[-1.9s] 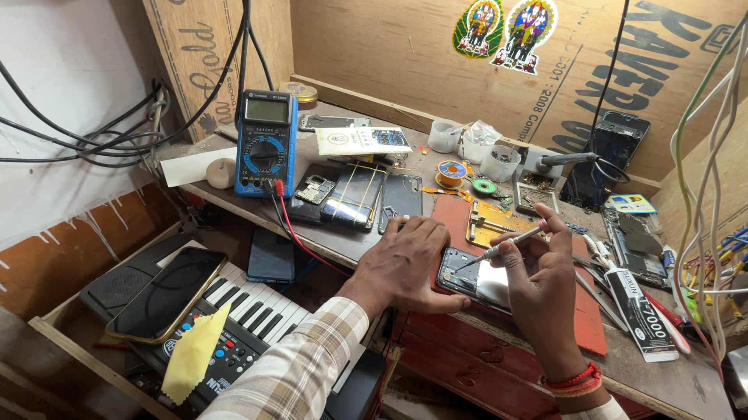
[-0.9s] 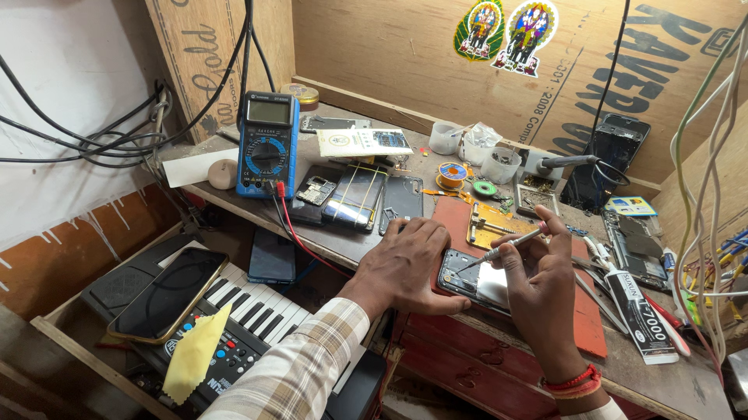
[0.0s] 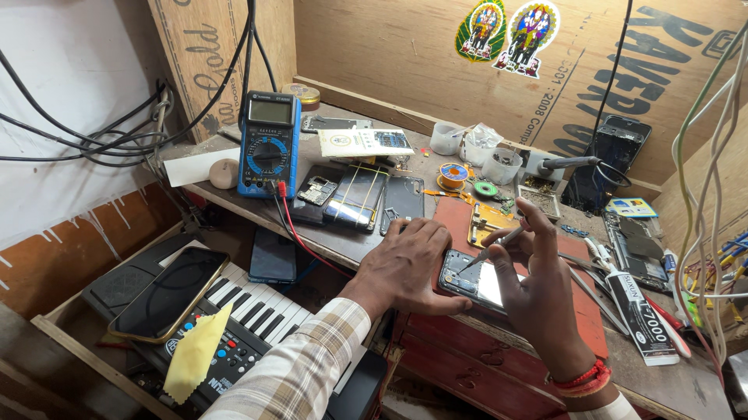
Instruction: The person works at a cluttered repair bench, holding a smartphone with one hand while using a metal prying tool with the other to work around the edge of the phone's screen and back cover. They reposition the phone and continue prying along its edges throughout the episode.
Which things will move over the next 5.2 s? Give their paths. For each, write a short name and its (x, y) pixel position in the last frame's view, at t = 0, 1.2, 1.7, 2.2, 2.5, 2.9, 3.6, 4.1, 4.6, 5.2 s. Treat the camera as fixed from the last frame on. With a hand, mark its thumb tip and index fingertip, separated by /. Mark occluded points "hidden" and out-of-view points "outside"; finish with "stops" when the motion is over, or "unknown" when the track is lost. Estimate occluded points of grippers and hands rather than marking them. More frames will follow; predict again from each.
silver precision screwdriver: (496, 247) (477, 240) (477, 240) (477, 239) (479, 238) (475, 241) (478, 239) (479, 237) (547, 232) (592, 257)
left hand: (466, 313)/(439, 246) (465, 311)/(440, 248) (465, 311)/(439, 247) (464, 311)/(439, 246) (464, 312)/(440, 247) (464, 312)/(440, 248) (464, 311)/(440, 248) (464, 312)/(444, 245) (455, 305)/(446, 248) (448, 301)/(450, 246)
right hand: (491, 250)/(520, 202) (472, 249)/(483, 197) (464, 251)/(480, 199) (463, 250)/(482, 198) (467, 250)/(485, 198) (473, 250)/(482, 198) (472, 245)/(485, 196) (465, 244)/(487, 191) (535, 233)/(588, 191) (583, 255)/(641, 225)

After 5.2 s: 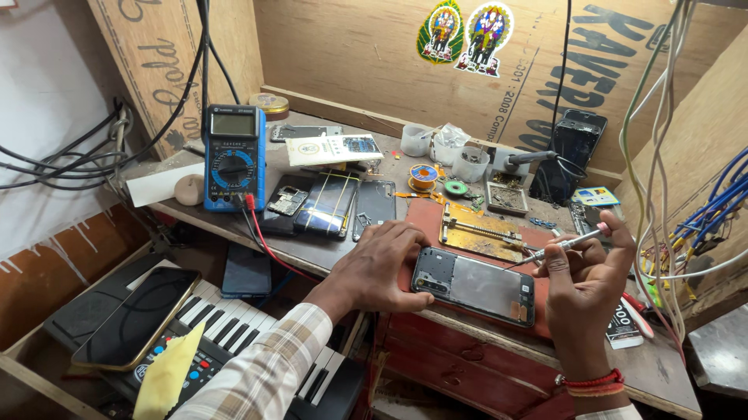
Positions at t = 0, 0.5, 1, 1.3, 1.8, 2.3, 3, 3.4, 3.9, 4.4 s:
silver precision screwdriver: (559, 247) (560, 248) (560, 249) (566, 247) (561, 225) (531, 224) (530, 225) (531, 222) (476, 230) (469, 230)
right hand: (551, 247)/(601, 214) (552, 248)/(605, 217) (553, 249)/(606, 218) (558, 247)/(613, 220) (553, 232)/(600, 195) (529, 222)/(561, 195) (527, 224)/(557, 196) (528, 221)/(561, 191) (473, 230)/(504, 196) (466, 232)/(494, 197)

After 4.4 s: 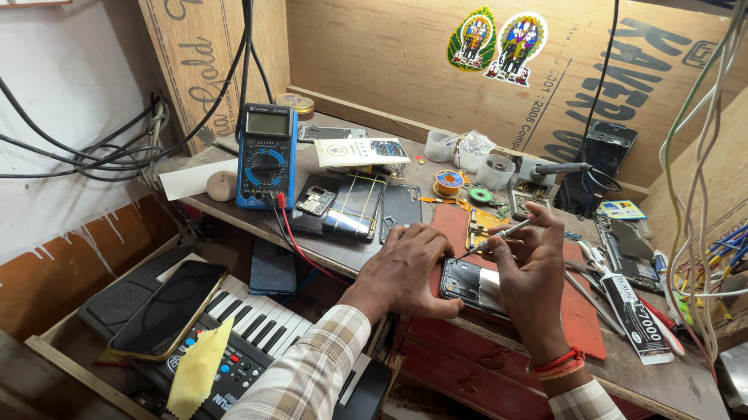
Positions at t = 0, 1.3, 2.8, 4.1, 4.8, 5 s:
silver precision screwdriver: (496, 238) (494, 239) (476, 233) (470, 229) stops
right hand: (493, 240)/(523, 206) (491, 240)/(521, 207) (475, 242)/(484, 196) (467, 231)/(475, 185) (458, 240)/(474, 187) (460, 238)/(472, 191)

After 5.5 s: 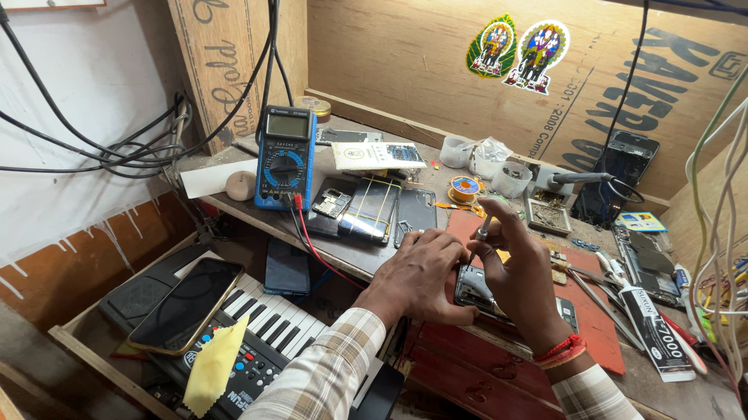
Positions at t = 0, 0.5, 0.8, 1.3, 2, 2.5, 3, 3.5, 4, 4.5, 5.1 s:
silver precision screwdriver: (482, 236) (542, 235) (623, 268) (619, 268) (633, 268) (637, 268) (635, 267) (613, 262) (576, 259) (577, 259) (608, 271)
left hand: (468, 318)/(463, 264) (470, 318)/(456, 264) (469, 319)/(458, 261) (463, 317)/(462, 265) (455, 320)/(462, 257) stops
right hand: (477, 244)/(481, 203) (536, 238)/(574, 197) (607, 268)/(667, 245) (605, 269)/(666, 243) (618, 267)/(692, 247) (626, 266)/(701, 248) (625, 266)/(702, 248) (605, 264)/(659, 235) (581, 262)/(597, 247) (581, 261)/(596, 247) (612, 272)/(640, 246)

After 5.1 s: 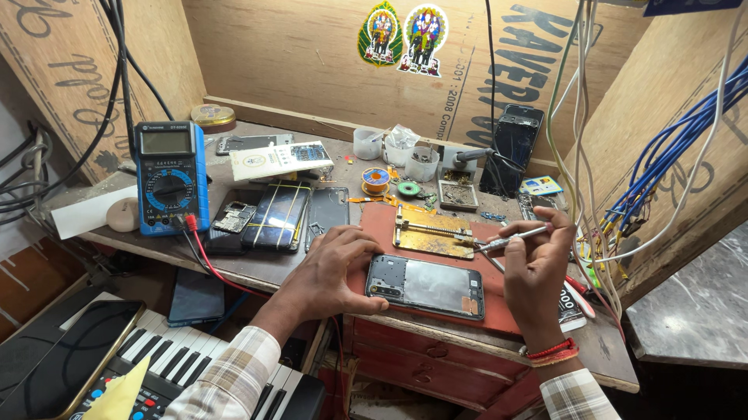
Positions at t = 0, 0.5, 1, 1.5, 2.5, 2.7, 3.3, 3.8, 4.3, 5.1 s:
silver precision screwdriver: (512, 239) (527, 257) (525, 257) (523, 257) (507, 252) stops
right hand: (516, 239)/(534, 211) (541, 252)/(556, 221) (537, 253)/(549, 220) (531, 251)/(545, 218) (498, 251)/(521, 205) (499, 249)/(517, 208) (493, 252)/(511, 213) (493, 254)/(510, 215) (491, 250)/(516, 209) (491, 250)/(514, 209)

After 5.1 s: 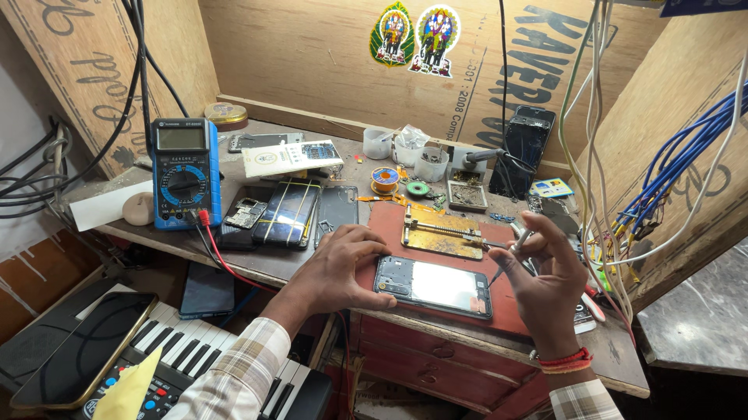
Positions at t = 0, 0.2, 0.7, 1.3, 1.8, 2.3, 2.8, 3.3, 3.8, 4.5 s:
opened black smartphone: (432, 287) (432, 288) (433, 287) (436, 289) (434, 286) (443, 289) stops
silver precision screwdriver: (512, 252) (508, 249) (511, 251) (520, 255) (407, 189) (356, 199) (353, 204) (352, 204) (353, 205) (370, 212)
left hand: (389, 308)/(386, 256) (389, 308)/(386, 257) (390, 308)/(386, 255) (402, 309)/(387, 248) (406, 305)/(370, 295) (405, 308)/(378, 294) (407, 306)/(377, 292) (403, 306)/(376, 292) (401, 305)/(376, 292) (404, 303)/(371, 296)
right hand: (499, 251)/(524, 210) (502, 254)/(521, 212) (493, 256)/(520, 214) (522, 244)/(547, 207) (417, 186)/(426, 151) (359, 191)/(360, 175) (359, 195)/(362, 179) (359, 195)/(361, 179) (360, 195)/(363, 179) (379, 198)/(382, 178)

